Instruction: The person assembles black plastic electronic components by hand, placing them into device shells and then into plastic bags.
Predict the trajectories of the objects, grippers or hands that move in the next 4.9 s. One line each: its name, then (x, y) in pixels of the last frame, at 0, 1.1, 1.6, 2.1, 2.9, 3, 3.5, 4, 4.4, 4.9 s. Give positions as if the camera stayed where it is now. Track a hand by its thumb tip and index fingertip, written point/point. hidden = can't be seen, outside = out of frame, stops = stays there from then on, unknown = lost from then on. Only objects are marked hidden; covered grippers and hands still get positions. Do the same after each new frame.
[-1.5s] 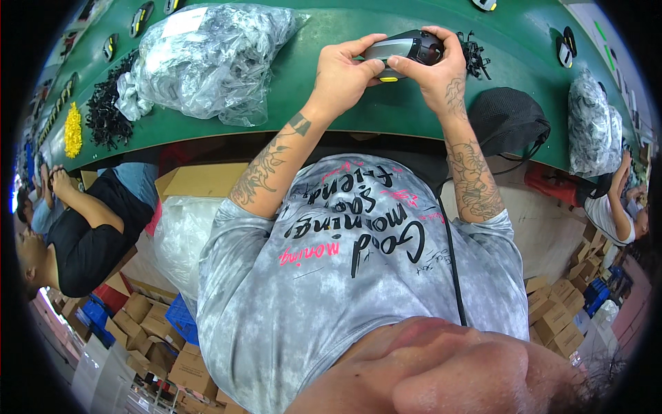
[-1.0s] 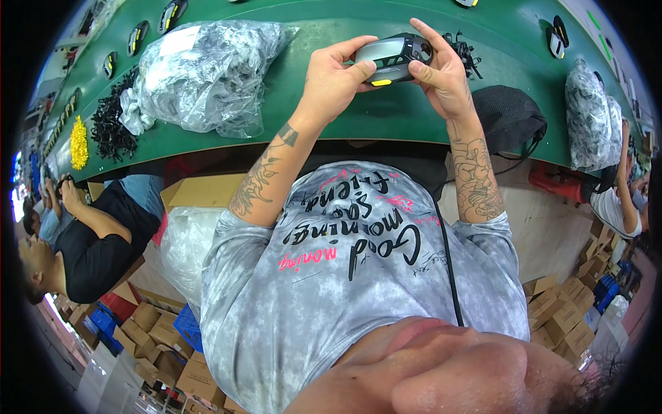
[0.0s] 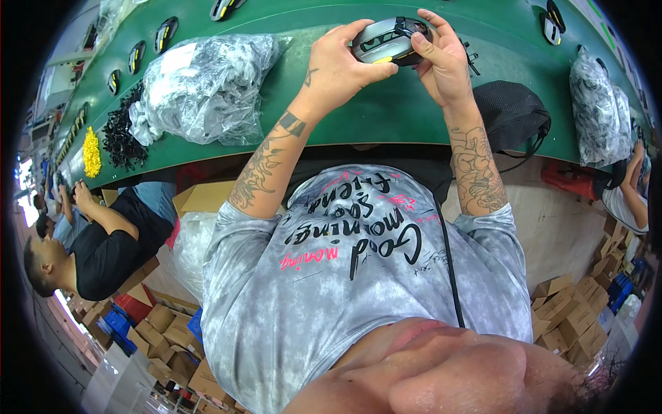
black and silver mouse shell: (391, 42) hidden (271, 0) hidden hidden hidden hidden hidden hidden hidden
black and silver mouse shell: hidden hidden (354, 63) (363, 67) (365, 65) (365, 66) (323, 72) outside outside hidden
black plastic clip: hidden (465, 55) (487, 42) (369, 69) (369, 65) (369, 61) (339, 64) hidden hidden hidden
small clear plastic bag: hidden hidden hidden hidden hidden hidden hidden hidden (252, 77) (347, 73)
left hand: (389, 69)/(373, 27) outside (340, 81)/(342, 46) (357, 83)/(358, 53) (353, 66)/(357, 42) (347, 61)/(355, 39) (326, 74)/(326, 52) (221, 76)/(220, 66) (225, 76)/(231, 72) (333, 52)/(340, 65)
right hand: (418, 36)/(417, 14) (466, 55)/(473, 47) (480, 35)/(481, 34) (378, 62)/(385, 61) (377, 65)/(391, 30) (383, 64)/(391, 26) (352, 72)/(346, 42) (315, 14)/outside (339, 76)/(340, 53) (353, 63)/(356, 75)

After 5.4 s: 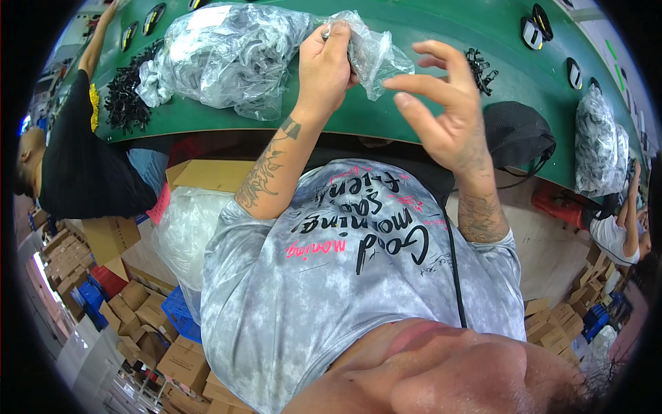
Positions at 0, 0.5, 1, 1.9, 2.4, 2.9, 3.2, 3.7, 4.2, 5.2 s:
small clear plastic bag: (370, 54) (388, 65) (391, 57) hidden hidden hidden hidden hidden hidden hidden
black plastic clip: hidden hidden (400, 59) (434, 60) (423, 64) hidden hidden hidden hidden hidden
small clear plastic bag: hidden hidden hidden hidden hidden (348, 29) (356, 43) (378, 34) (289, 99) hidden
black plastic clip: hidden hidden hidden hidden hidden (344, 20) (353, 33) (422, 54) (440, 67) (417, 70)
left hand: (341, 23)/(365, 33) (380, 42)/(382, 41) (378, 58)/(371, 57) (283, 62)/(275, 57) (246, 38)/(246, 36) (314, 13)/(310, 42) (317, 21)/(318, 51) (354, 34)/(350, 52) (284, 71)/(283, 67) (239, 48)/(246, 40)
right hand: (411, 87)/(405, 75) (390, 87)/(387, 81) (414, 69)/(407, 61) (446, 60)/(458, 72) (428, 57)/(432, 51) (350, 47)/(346, 48) (403, 66)/(398, 51) (429, 46)/(428, 52) (462, 52)/(462, 50) (307, 57)/(299, 34)

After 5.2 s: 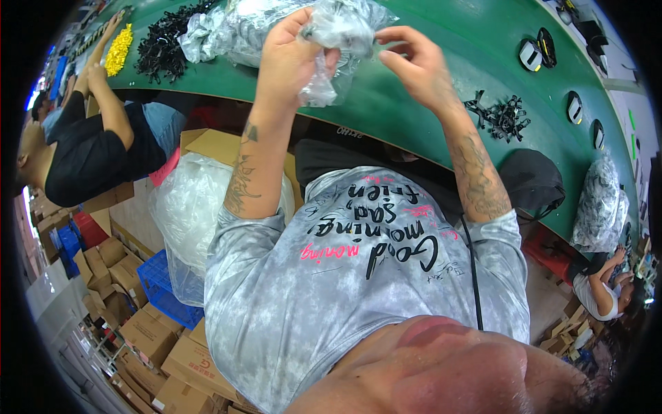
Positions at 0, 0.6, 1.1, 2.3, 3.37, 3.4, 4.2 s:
small clear plastic bag: (341, 28) (461, 78) (462, 86) (368, 72) hidden hidden hidden
black plastic clip: hidden (457, 70) (457, 83) (484, 95) (499, 97) (499, 97) hidden
small clear plastic bag: hidden hidden hidden hidden (412, 52) (417, 54) (419, 36)
left hand: (326, 27)/(334, 22) (423, 43)/(431, 50) (438, 52)/(442, 66) (374, 62)/(377, 58) (407, 47)/(404, 34) (404, 40)/(402, 26) (398, 27)/(404, 42)
right hand: (379, 60)/(376, 34) (495, 81)/(483, 78) (486, 80)/(495, 75) (503, 88)/(510, 92) (419, 75)/(418, 74) (422, 76)/(422, 77) (457, 93)/(459, 111)

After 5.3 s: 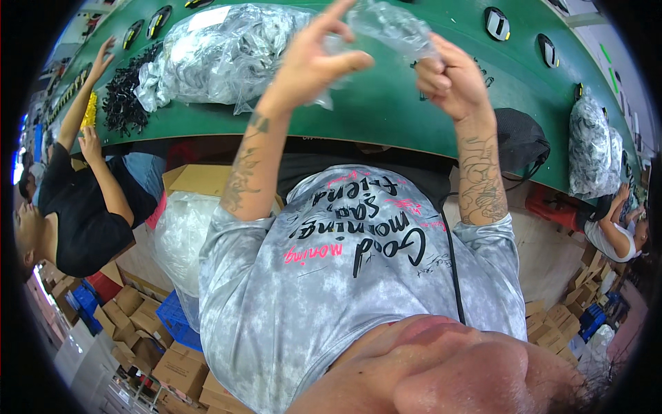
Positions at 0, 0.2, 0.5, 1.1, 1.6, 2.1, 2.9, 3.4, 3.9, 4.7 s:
black and silver mouse shell: outside outside outside outside outside outside outside outside outside (381, 15)
small clear plastic bag: (393, 28) (373, 30) (399, 49) (339, 76) hidden hidden hidden hidden hidden hidden
black plastic clip: hidden hidden (409, 49) (456, 36) (478, 51) (488, 45) (478, 35) (491, 35) (493, 61) (445, 66)
large translucent white plastic sack: (186, 236) (186, 236) (186, 236) (186, 236) (186, 236) (218, 250) (209, 247) (218, 244) (223, 230) (223, 230)
left hand: (359, 37)/(351, 24) (389, 54)/(390, 43) (388, 65)/(379, 56) (328, 76)/(336, 48) (145, 260)/(145, 262) (208, 263)/(207, 261) (222, 231)/(222, 237) (230, 268)/(232, 274) (132, 180)/(128, 179) (378, 35)/outside
right hand: (431, 40)/(417, 36) (404, 54)/(393, 45) (433, 52)/(420, 44) (466, 40)/(458, 35) (497, 55)/(484, 41) (497, 52)/(496, 41) (482, 40)/(481, 23) (500, 55)/(494, 37) (503, 78)/(504, 57) (461, 69)/(459, 50)

